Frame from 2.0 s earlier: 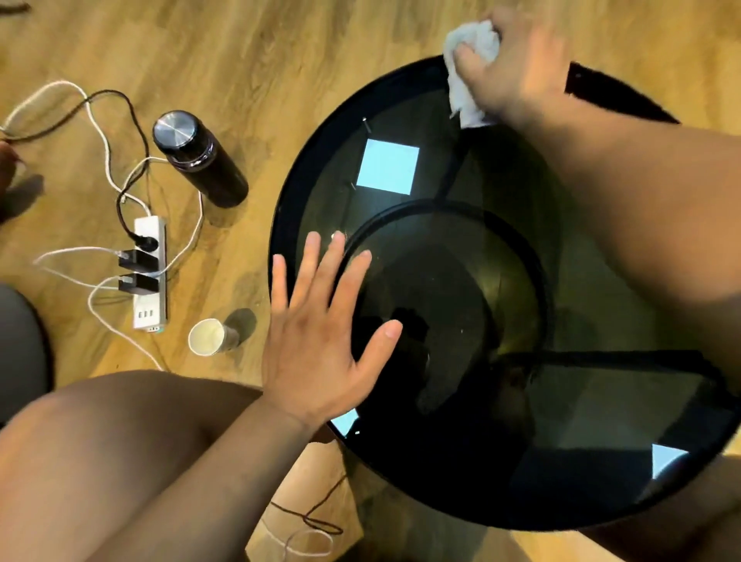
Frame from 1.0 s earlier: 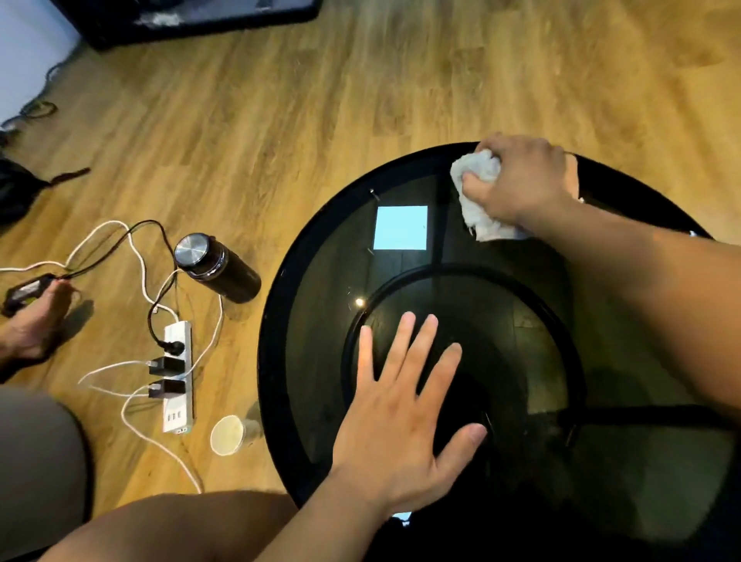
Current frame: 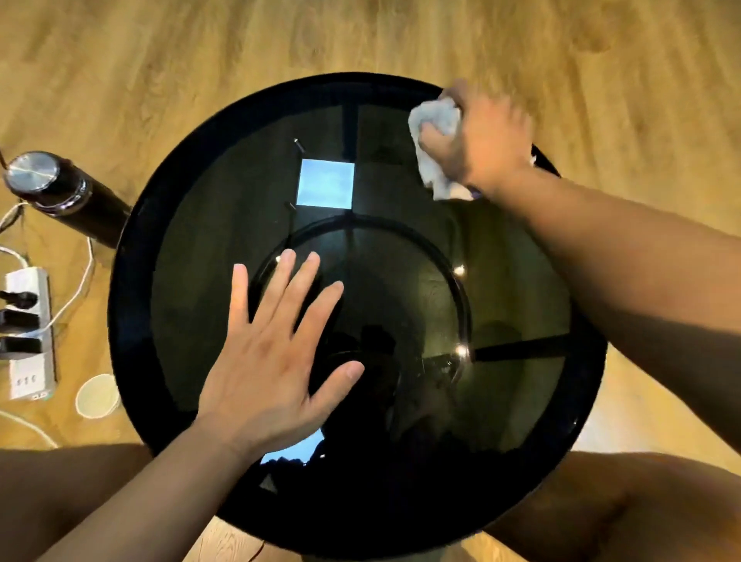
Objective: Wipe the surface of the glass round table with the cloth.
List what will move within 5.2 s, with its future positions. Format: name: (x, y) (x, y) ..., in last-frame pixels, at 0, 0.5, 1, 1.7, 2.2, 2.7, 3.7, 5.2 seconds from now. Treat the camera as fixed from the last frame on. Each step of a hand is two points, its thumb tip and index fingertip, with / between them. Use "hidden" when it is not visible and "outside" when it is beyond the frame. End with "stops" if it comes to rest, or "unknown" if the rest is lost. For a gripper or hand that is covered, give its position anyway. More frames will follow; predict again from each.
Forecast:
light grey cloth: (438, 146) (531, 237) (324, 502) (231, 338) (124, 198) (103, 394) (156, 196) (321, 112)
left hand: (354, 354)/(331, 288) (349, 345)/(327, 280) (266, 373)/(272, 335) (153, 371)/(196, 351) (80, 257)/(105, 266) (106, 440)/(79, 422) (117, 191)/(126, 165) (297, 85)/(309, 90)
right hand: (424, 119)/(443, 102) (532, 208)/(548, 207) (327, 435)/(325, 456) (218, 221)/(254, 194) (136, 158)/(153, 156) (80, 395)/(139, 380) (159, 166)/(183, 159) (340, 74)/(348, 78)

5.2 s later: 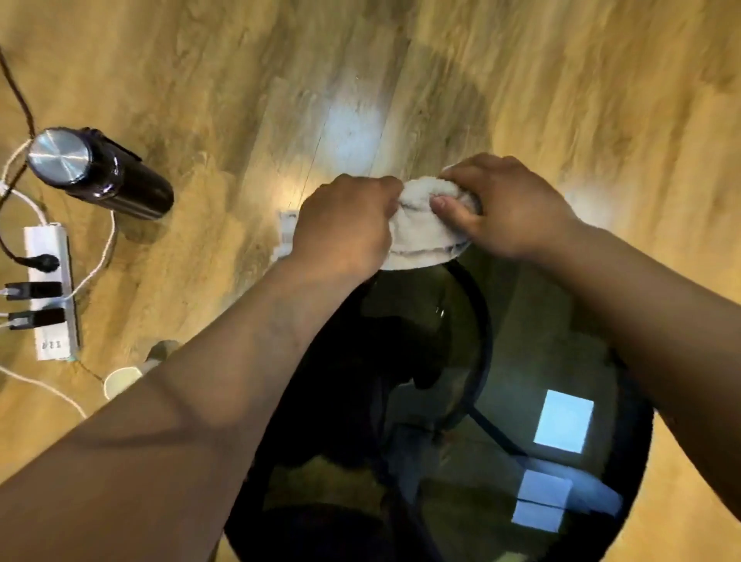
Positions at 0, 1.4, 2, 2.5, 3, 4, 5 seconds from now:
light grey cloth: (411, 226) (621, 424) (624, 407) (597, 531) (581, 284) (206, 539) (302, 454)
left hand: (396, 199)/(405, 195) (652, 431)/(626, 410) (655, 398)/(630, 375) (608, 514)/(615, 516) (594, 250)/(573, 244) outside (171, 475)/(173, 464)
right hand: (448, 197)/(450, 179) (636, 475)/(618, 456) (641, 436)/(629, 417) (602, 549)/outside (622, 281)/(601, 294) outside/(233, 553) (232, 461)/(245, 418)

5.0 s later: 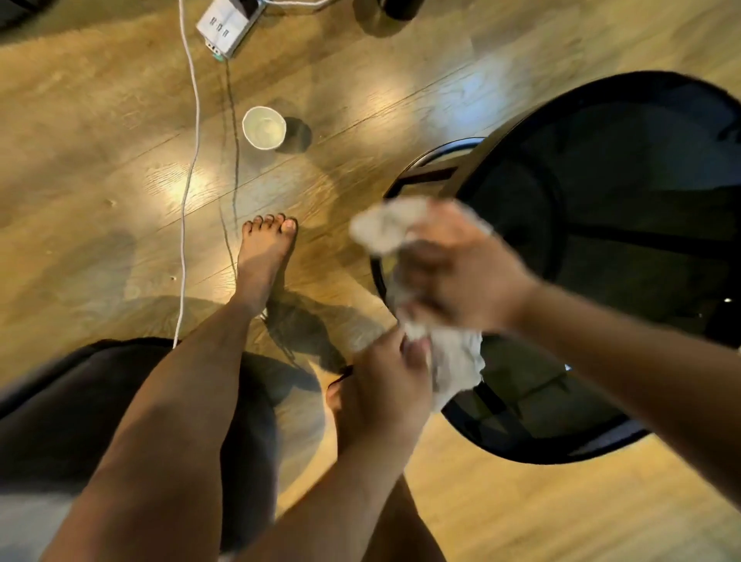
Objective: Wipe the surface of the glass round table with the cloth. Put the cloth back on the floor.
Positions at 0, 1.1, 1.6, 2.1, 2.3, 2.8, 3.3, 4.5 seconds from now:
light grey cloth: (426, 307) (427, 474) (403, 354) (468, 371) (400, 345) (567, 467) (606, 461) hidden
left hand: (283, 233)/(278, 226) (481, 412)/(496, 425) (486, 427)/(551, 466) (494, 418)/(543, 453) (493, 418)/(544, 454) (515, 444)/(583, 456) (560, 412)/(650, 412) unknown
right hand: (417, 270)/(428, 248) (435, 461)/(443, 453) (427, 373)/(418, 364) (415, 420)/(410, 411) (419, 445)/(414, 430) (573, 472)/(579, 462) (623, 468)/(611, 452) unknown

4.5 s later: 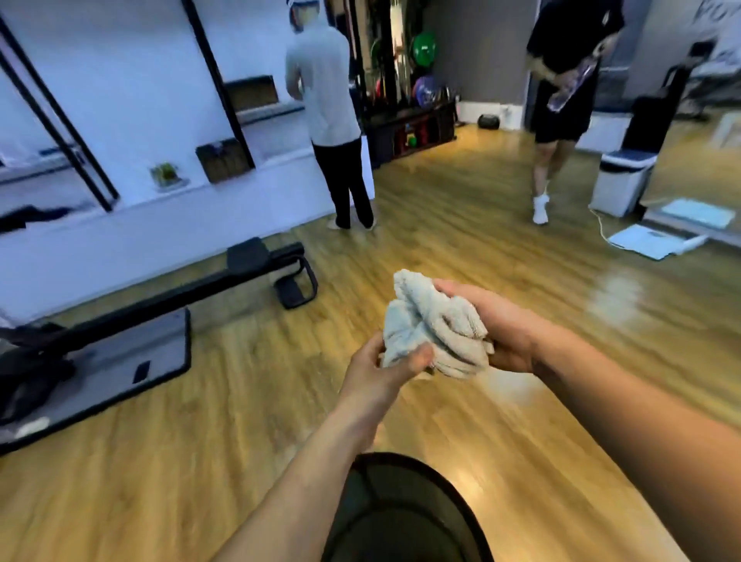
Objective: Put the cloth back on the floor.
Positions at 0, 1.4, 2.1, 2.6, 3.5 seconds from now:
light grey cloth: (431, 327) hidden outside outside outside

